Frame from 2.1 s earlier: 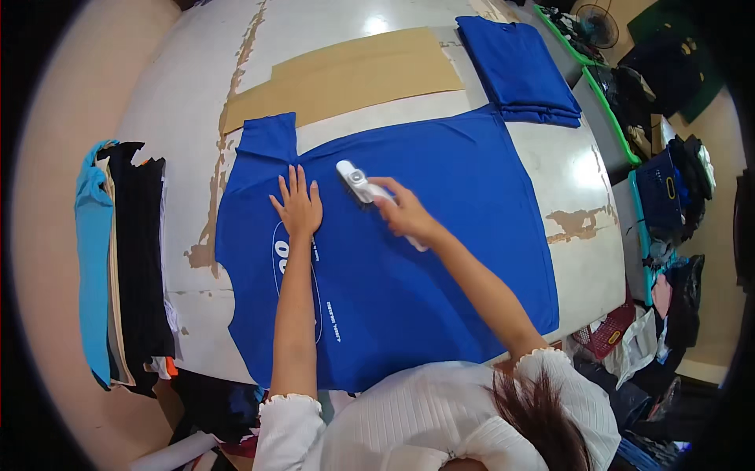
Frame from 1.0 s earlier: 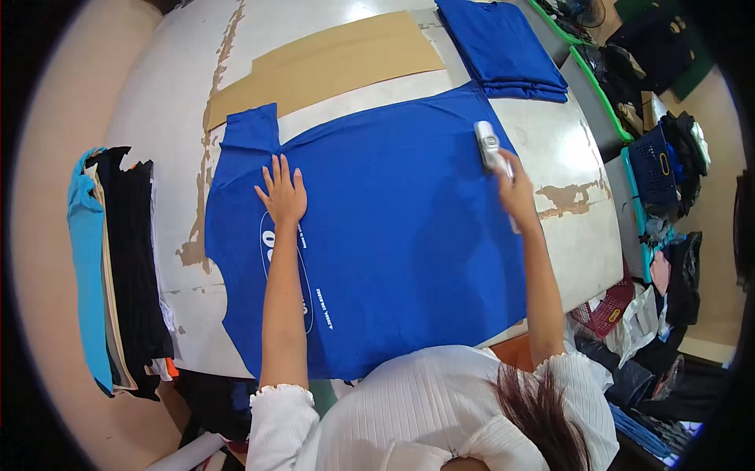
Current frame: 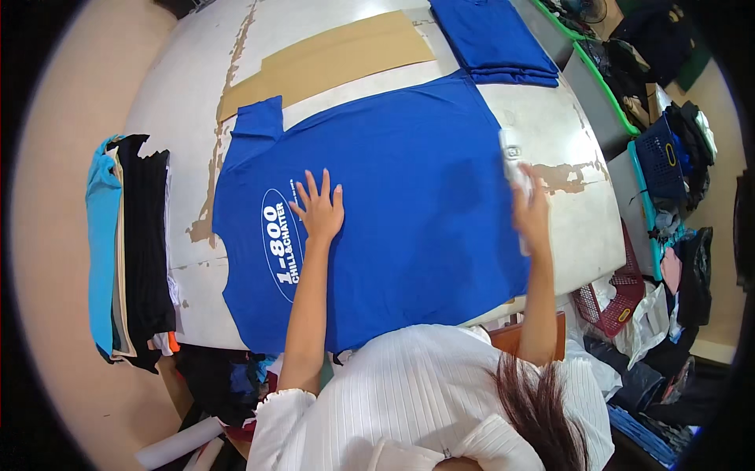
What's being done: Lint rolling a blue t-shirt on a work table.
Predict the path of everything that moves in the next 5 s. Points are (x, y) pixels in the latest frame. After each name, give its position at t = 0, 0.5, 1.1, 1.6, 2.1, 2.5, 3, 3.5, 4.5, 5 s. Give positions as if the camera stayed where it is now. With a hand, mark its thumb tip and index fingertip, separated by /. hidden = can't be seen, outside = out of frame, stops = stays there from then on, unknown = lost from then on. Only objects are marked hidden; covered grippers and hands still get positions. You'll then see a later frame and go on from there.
white lint brush: (516, 175) (480, 226) (490, 259) (459, 300) (409, 299) (469, 231) (324, 322) (522, 258) (384, 298) (331, 270)
right hand: (513, 187)/(517, 168) (487, 238)/(488, 219) (494, 276)/(495, 256) (470, 317)/(469, 296) (423, 322)/(416, 299) (474, 246)/(471, 225) (342, 331)/(330, 311) (512, 267)/(524, 252) (381, 312)/(394, 294) (331, 285)/(339, 264)

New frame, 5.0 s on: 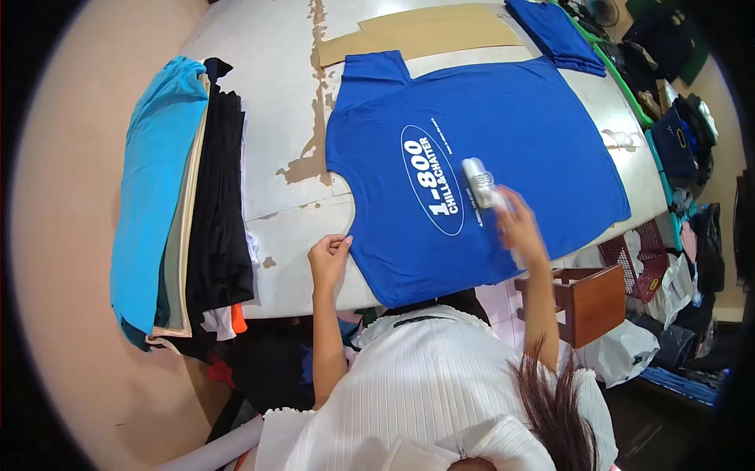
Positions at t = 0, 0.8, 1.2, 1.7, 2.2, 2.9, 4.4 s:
white lint brush: (491, 197) (435, 174) (517, 137) (469, 123) (414, 108) (520, 123) (612, 242)
left hand: (349, 239)/(346, 240) (336, 152)/(324, 150) (335, 150)/(328, 147) (331, 154)/(325, 151) (331, 151)/(328, 151) (329, 152)/(328, 150) (401, 187)/(386, 163)
right hand: (496, 209)/(496, 192) (449, 185)/(446, 168) (510, 139)/(521, 126) (478, 126)/(480, 117) (414, 120)/(419, 101) (504, 126)/(515, 112) (605, 243)/(611, 236)

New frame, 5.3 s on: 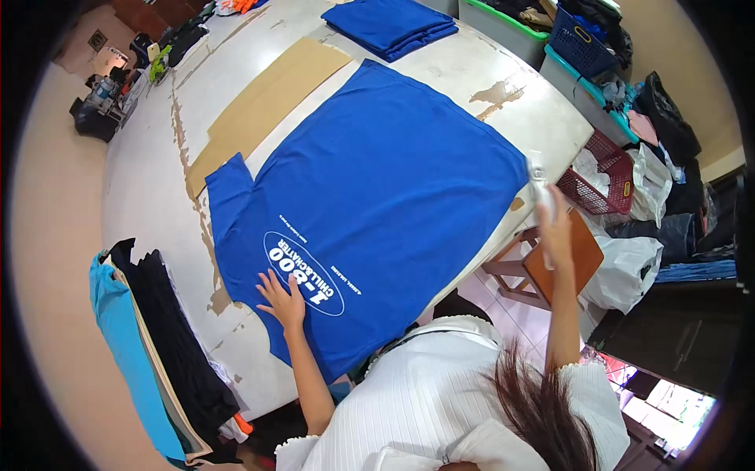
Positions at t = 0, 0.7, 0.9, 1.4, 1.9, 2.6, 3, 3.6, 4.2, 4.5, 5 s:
white lint brush: (541, 191) (552, 154) (494, 161) (415, 156) (384, 90) (334, 155) (370, 97) (379, 154) (425, 191) (471, 171) (370, 292)
left hand: (294, 274)/(271, 267) (302, 262)/(275, 256) (300, 263)/(274, 256) (279, 237)/(261, 234) (283, 232)/(263, 229) (281, 191)/(261, 191) (306, 178)/(284, 174) (313, 214)/(286, 217) (280, 293)/(258, 296) (279, 303)/(259, 300) (284, 298)/(264, 294)
right hand: (539, 206)/(544, 186) (552, 162)/(550, 149) (512, 171)/(507, 158) (434, 166)/(425, 149) (393, 91)/(386, 85) (339, 154)/(330, 146) (370, 98)/(366, 86) (396, 156)/(386, 140) (447, 200)/(436, 181) (482, 179)/(473, 166) (395, 299)/(378, 284)

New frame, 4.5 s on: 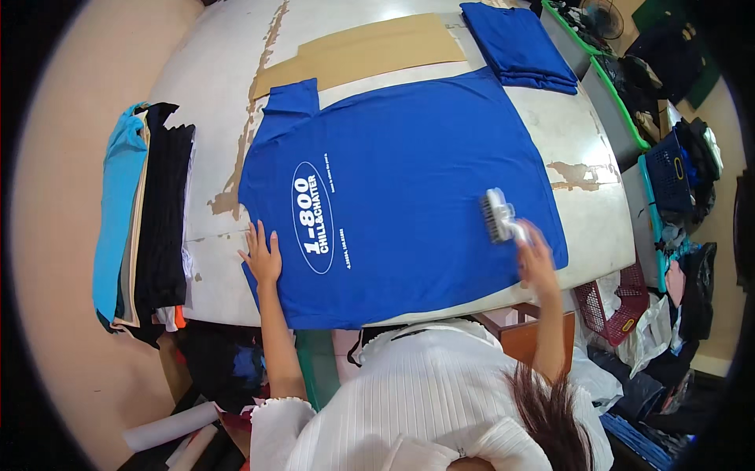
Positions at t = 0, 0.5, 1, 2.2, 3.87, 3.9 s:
white lint brush: (511, 228) (357, 277) (465, 223) (409, 172) (463, 252) (429, 250)
left hand: (275, 234)/(259, 220) (282, 232)/(266, 218) (285, 234)/(270, 218) (279, 175)/(270, 159) (273, 170)/(269, 155) (273, 170)/(269, 155)
right hand: (516, 242)/(516, 225) (375, 297)/(368, 274) (461, 239)/(473, 221) (413, 182)/(420, 170) (459, 267)/(473, 253) (422, 273)/(431, 255)

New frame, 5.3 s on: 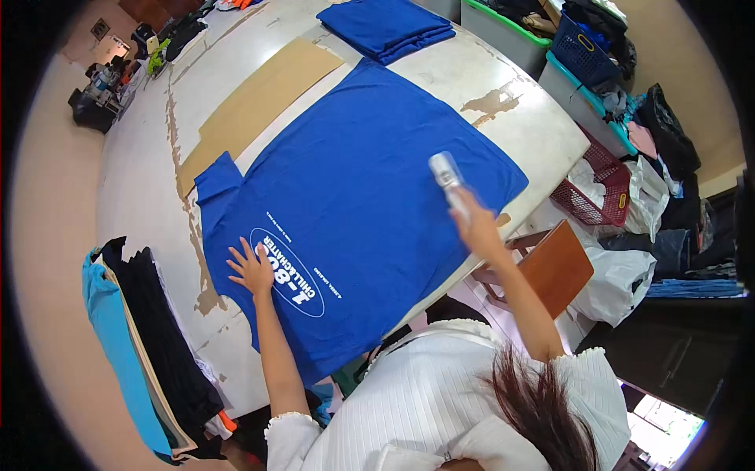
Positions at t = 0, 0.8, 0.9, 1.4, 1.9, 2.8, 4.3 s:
white lint brush: (453, 192) (372, 245) (362, 302) (392, 123) (357, 103) (418, 92) (511, 123)
right hand: (450, 220)/(449, 200) (395, 272)/(377, 259) (385, 306)/(361, 298) (396, 144)/(393, 127) (367, 109)/(361, 102) (421, 101)/(420, 88) (486, 149)/(486, 136)

